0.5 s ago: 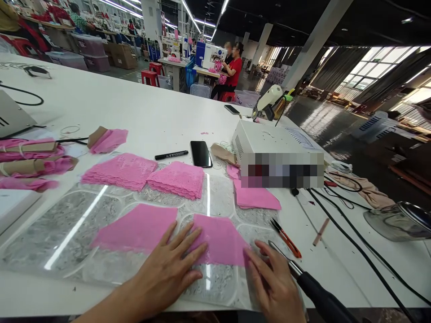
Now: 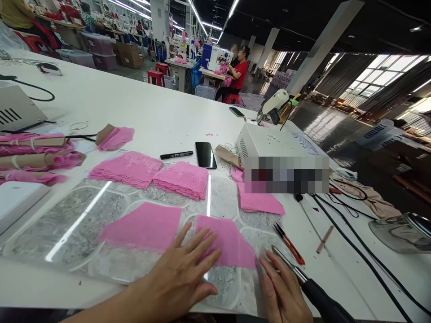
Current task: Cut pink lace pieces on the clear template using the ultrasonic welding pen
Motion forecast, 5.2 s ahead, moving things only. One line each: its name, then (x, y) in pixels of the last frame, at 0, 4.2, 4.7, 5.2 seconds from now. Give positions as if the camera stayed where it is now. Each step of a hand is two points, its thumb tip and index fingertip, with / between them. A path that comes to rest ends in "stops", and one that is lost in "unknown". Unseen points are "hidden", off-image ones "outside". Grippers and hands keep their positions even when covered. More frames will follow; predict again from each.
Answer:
black ultrasonic welding pen: (327, 305) hidden hidden (354, 308)

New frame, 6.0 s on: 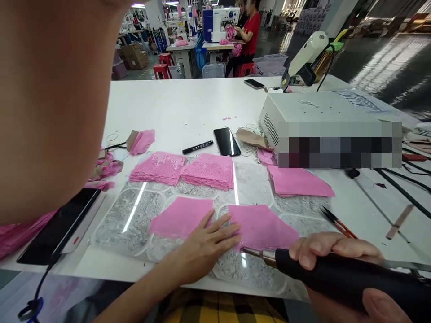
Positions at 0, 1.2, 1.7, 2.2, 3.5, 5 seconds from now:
black ultrasonic welding pen: (350, 281) (353, 284) (371, 292) (316, 275) (297, 272) (318, 224)
left hand: (220, 243)/(243, 239) (221, 242)/(240, 240) (195, 235)/(211, 220) (192, 250)/(201, 228) (192, 249)/(200, 229) (156, 228)/(162, 214)
right hand: (377, 290)/(342, 256) (344, 279)/(324, 256) (390, 308)/(352, 264) (315, 276)/(301, 248) (274, 261)/(270, 245) (322, 214)/(299, 200)

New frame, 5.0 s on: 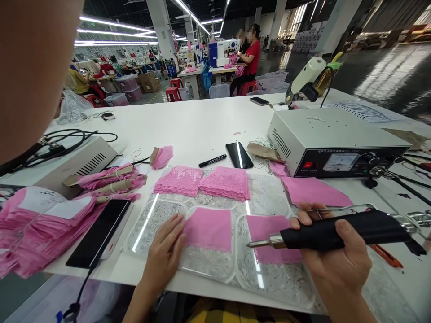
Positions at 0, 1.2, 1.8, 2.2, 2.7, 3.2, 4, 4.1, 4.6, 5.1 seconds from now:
black ultrasonic welding pen: (340, 231) (311, 239) (311, 239) (308, 239) (275, 242) (218, 238) (192, 242) (192, 241) (190, 242) (199, 231)
left hand: (182, 236)/(188, 222) (170, 244)/(180, 235) (167, 243)/(178, 232) (168, 243)/(178, 238) (170, 245)/(179, 240) (165, 245)/(178, 243) (162, 243)/(178, 244) (162, 243)/(178, 244) (162, 243)/(177, 244) (155, 248)/(175, 245)
right hand: (342, 221)/(318, 209) (303, 227)/(290, 218) (308, 231)/(293, 219) (305, 233)/(295, 223) (277, 232)/(266, 218) (210, 231)/(206, 218) (185, 238)/(185, 224) (184, 238)/(185, 225) (181, 235)/(183, 230) (190, 224)/(190, 216)

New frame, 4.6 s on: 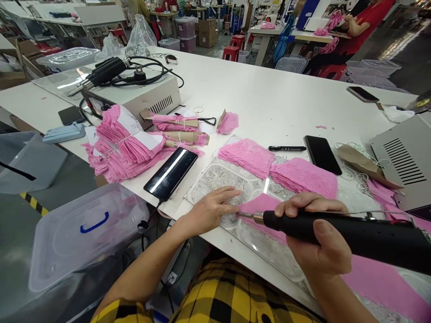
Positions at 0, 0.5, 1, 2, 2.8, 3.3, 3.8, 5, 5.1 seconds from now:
black ultrasonic welding pen: (343, 235) (346, 225) (340, 224) (385, 211) outside outside outside outside outside
left hand: (224, 204)/(241, 212) (216, 206)/(240, 212) (217, 206)/(239, 212) (252, 209)/(261, 208) (252, 208)/(262, 208) (252, 209)/(262, 208) (255, 214)/(263, 211) stops
right hand: (316, 219)/(311, 212) (322, 210)/(318, 200) (313, 207)/(314, 203) (353, 192)/(354, 187) outside outside outside outside outside

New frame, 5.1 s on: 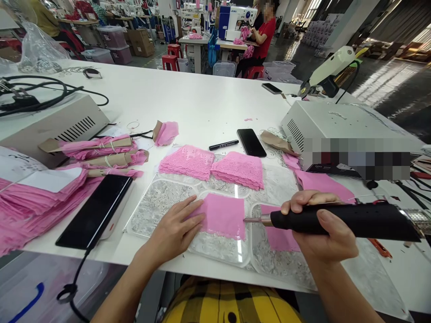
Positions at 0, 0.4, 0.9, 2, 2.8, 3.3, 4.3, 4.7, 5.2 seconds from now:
black ultrasonic welding pen: (339, 220) (312, 200) (303, 197) (268, 187) (251, 192) (246, 198) (231, 208) (248, 201) (409, 212)
left hand: (199, 222)/(207, 216) (193, 223)/(202, 217) (193, 224)/(200, 217) (184, 236)/(189, 224) (183, 236)/(188, 223) (178, 234)/(187, 224) (180, 235)/(187, 226) (179, 234)/(187, 225) (229, 240)/(244, 233)
right hand: (321, 213)/(313, 207) (291, 189)/(291, 185) (283, 187)/(283, 186) (249, 181)/(249, 177) (234, 184)/(236, 181) (229, 191)/(230, 187) (213, 200)/(215, 195) (231, 194)/(230, 188) (385, 204)/(377, 195)

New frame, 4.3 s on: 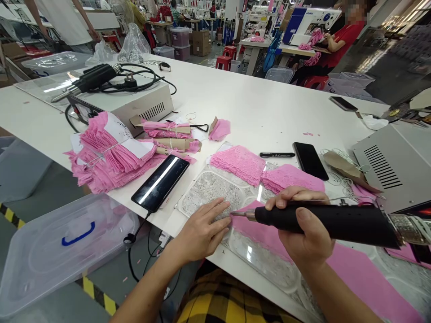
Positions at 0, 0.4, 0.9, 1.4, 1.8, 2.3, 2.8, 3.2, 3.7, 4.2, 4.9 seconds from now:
black ultrasonic welding pen: (325, 223) (358, 223) outside outside outside outside outside outside outside outside outside
left hand: (226, 227)/(232, 221) (225, 225)/(234, 220) (282, 252)/(304, 253) (342, 295)/(340, 281) (340, 298)/(336, 282) (341, 317)/(340, 299) (336, 317)/(342, 300) (333, 317)/(340, 301) (340, 317)/(347, 297) (337, 316)/(345, 296) (326, 308)/(342, 294)
right hand: (298, 207)/(298, 202) (328, 208)/(324, 201) outside outside outside outside outside outside outside outside outside

